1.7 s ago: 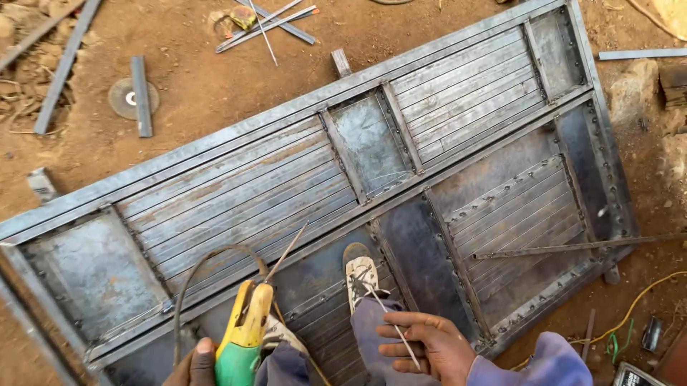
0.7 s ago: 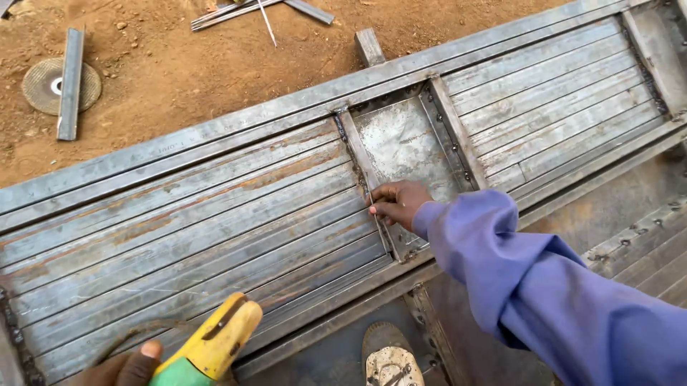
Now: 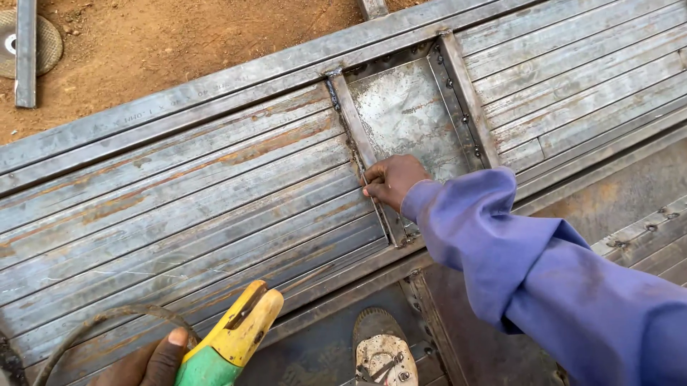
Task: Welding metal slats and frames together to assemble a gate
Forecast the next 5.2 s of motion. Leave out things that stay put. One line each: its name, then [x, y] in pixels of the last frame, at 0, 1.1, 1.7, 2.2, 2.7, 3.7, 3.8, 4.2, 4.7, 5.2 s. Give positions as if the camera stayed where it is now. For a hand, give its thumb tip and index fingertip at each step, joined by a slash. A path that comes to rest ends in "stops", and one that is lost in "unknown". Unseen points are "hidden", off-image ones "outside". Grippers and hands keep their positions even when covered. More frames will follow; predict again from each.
green and yellow electrode holder: [217, 356] [306, 352] [304, 348] [280, 347] [294, 334] [303, 341] [305, 340] [309, 338] stops
left hand: [180, 336]/[192, 359] [273, 326]/[272, 339] [271, 325]/[271, 332] [251, 324]/[255, 356] [265, 307]/[272, 340] [271, 321]/[269, 334] [273, 316]/[271, 342] [279, 310]/[277, 337] stops

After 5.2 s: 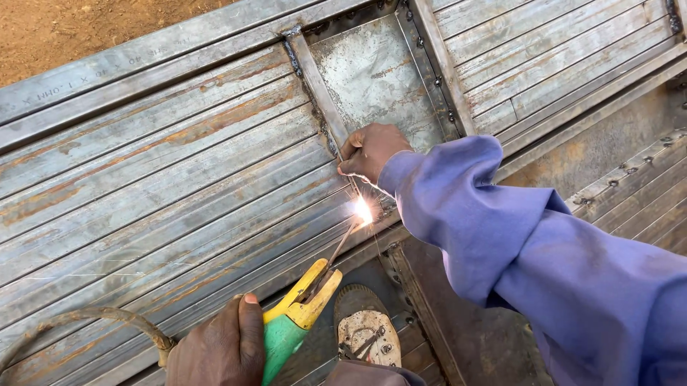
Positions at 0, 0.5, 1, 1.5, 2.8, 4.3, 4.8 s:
green and yellow electrode holder: [288, 323] [286, 334] [286, 333] [298, 326] [302, 325] [296, 320] [297, 323]
left hand: [251, 297]/[251, 320] [247, 312]/[249, 327] [249, 311]/[249, 330] [264, 307]/[263, 326] stops
right hand: [341, 173]/[342, 164] [340, 174]/[343, 166] [345, 183]/[350, 175] [344, 181]/[350, 176] [344, 180]/[350, 175] [338, 166]/[335, 153] [333, 156]/[330, 148]

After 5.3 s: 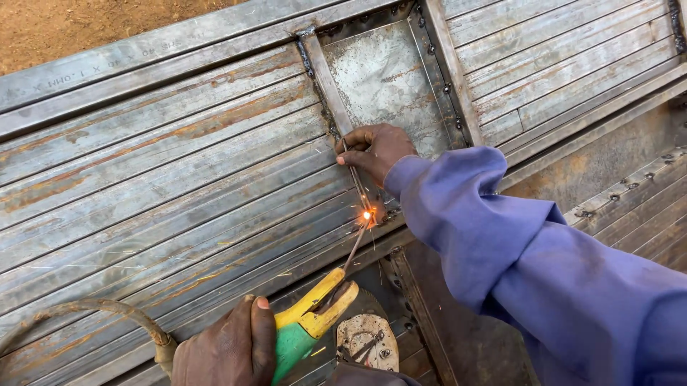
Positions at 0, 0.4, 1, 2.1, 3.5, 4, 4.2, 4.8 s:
green and yellow electrode holder: [297, 329] [302, 325] [301, 322] [289, 321] [303, 319] [308, 332] [316, 334] [337, 350]
left hand: [261, 305]/[258, 322] [270, 303]/[261, 325] [266, 299]/[259, 316] [253, 300]/[248, 319] [274, 296]/[266, 321] [275, 310]/[273, 332] [283, 318]/[284, 331] [333, 343]/[289, 338]
right hand: [338, 159]/[336, 150] [337, 167]/[335, 157] [336, 169]/[335, 160] [346, 170]/[343, 166] [346, 174]/[344, 165] [343, 173]/[343, 164] [341, 172]/[344, 163] [333, 164]/[333, 144]

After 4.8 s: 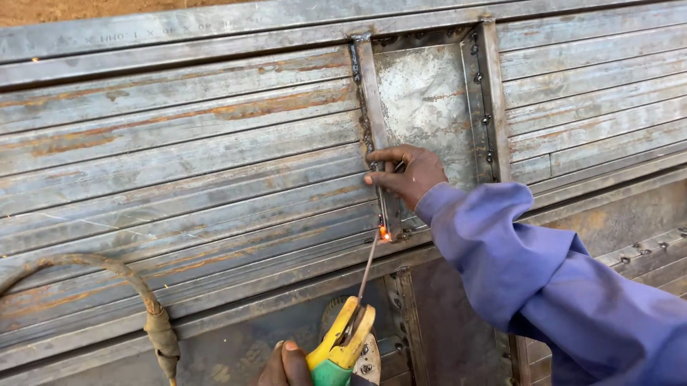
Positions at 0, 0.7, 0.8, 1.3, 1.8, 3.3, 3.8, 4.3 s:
thin metal filler rod: [379, 195] [382, 196] [382, 195] [382, 199] [383, 193] [413, 238] [413, 281] [408, 285]
left hand: [328, 355]/[287, 342] [305, 345]/[298, 338] [304, 344]/[297, 338] [335, 359]/[299, 338] [311, 344]/[306, 340] [365, 372]/[298, 339] unknown
right hand: [366, 178]/[369, 158] [366, 178]/[374, 173] [367, 178]/[374, 173] [366, 177]/[373, 173] [367, 178]/[373, 172] [432, 270]/[416, 258] [419, 310]/[406, 305] [410, 317]/[399, 313]

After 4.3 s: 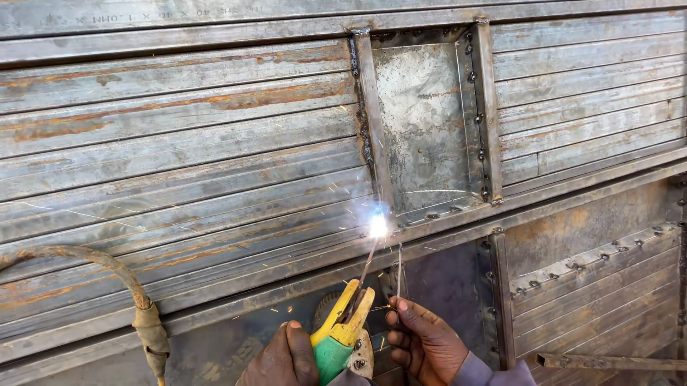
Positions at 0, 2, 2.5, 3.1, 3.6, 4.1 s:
green and yellow electrode holder: [332, 343] hidden outside [636, 36] [676, 171] [638, 170]
thin metal filler rod: [399, 274] [445, 359] [474, 371] [504, 383] [538, 287] [509, 293]
left hand: [295, 324]/[299, 336] outside outside [658, 38]/[600, 55] outside/[657, 180] [647, 152]/[640, 161]
right hand: [402, 305]/[391, 302] [433, 377]/[422, 369] [446, 333]/[436, 327] outside [542, 308]/[527, 305] [515, 315]/[498, 311]

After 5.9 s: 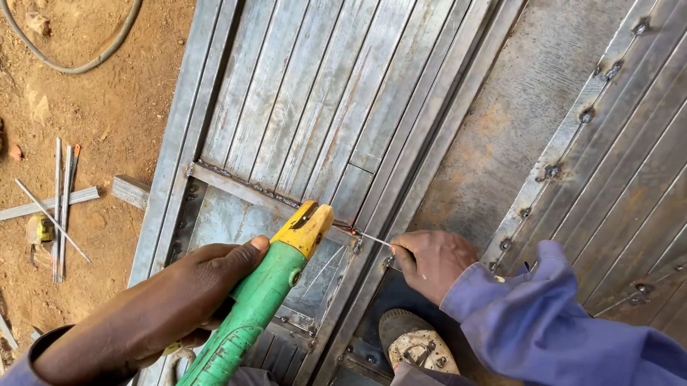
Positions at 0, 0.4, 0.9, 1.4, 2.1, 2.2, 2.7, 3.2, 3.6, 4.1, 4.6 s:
green and yellow electrode holder: [283, 255] [292, 254] [291, 247] [292, 252] [281, 242] [279, 247] [282, 249] [273, 241] [275, 247] [276, 252] [267, 251]
thin metal filler rod: [378, 240] [374, 240] [372, 237] [376, 240] [371, 236] [372, 233] [373, 227] [370, 228] [367, 231] [374, 225] [384, 218]
left hand: [263, 238]/[269, 285] [275, 238]/[278, 285] [273, 231]/[266, 279] [275, 233]/[275, 281] [264, 225]/[260, 272] [265, 227]/[253, 275] [272, 232]/[266, 284] [262, 226]/[248, 274] [264, 229]/[240, 285] [263, 237]/[245, 287] [254, 235]/[229, 288]
right hand: [397, 249]/[397, 255] [394, 251]/[404, 261] [413, 261]/[415, 266] [397, 250]/[405, 258] [406, 244]/[399, 246] [407, 235]/[399, 239] [403, 217]/[399, 229] [394, 215]/[394, 220] [388, 216]/[392, 228] [377, 217]/[377, 221] [408, 217]/[418, 231]

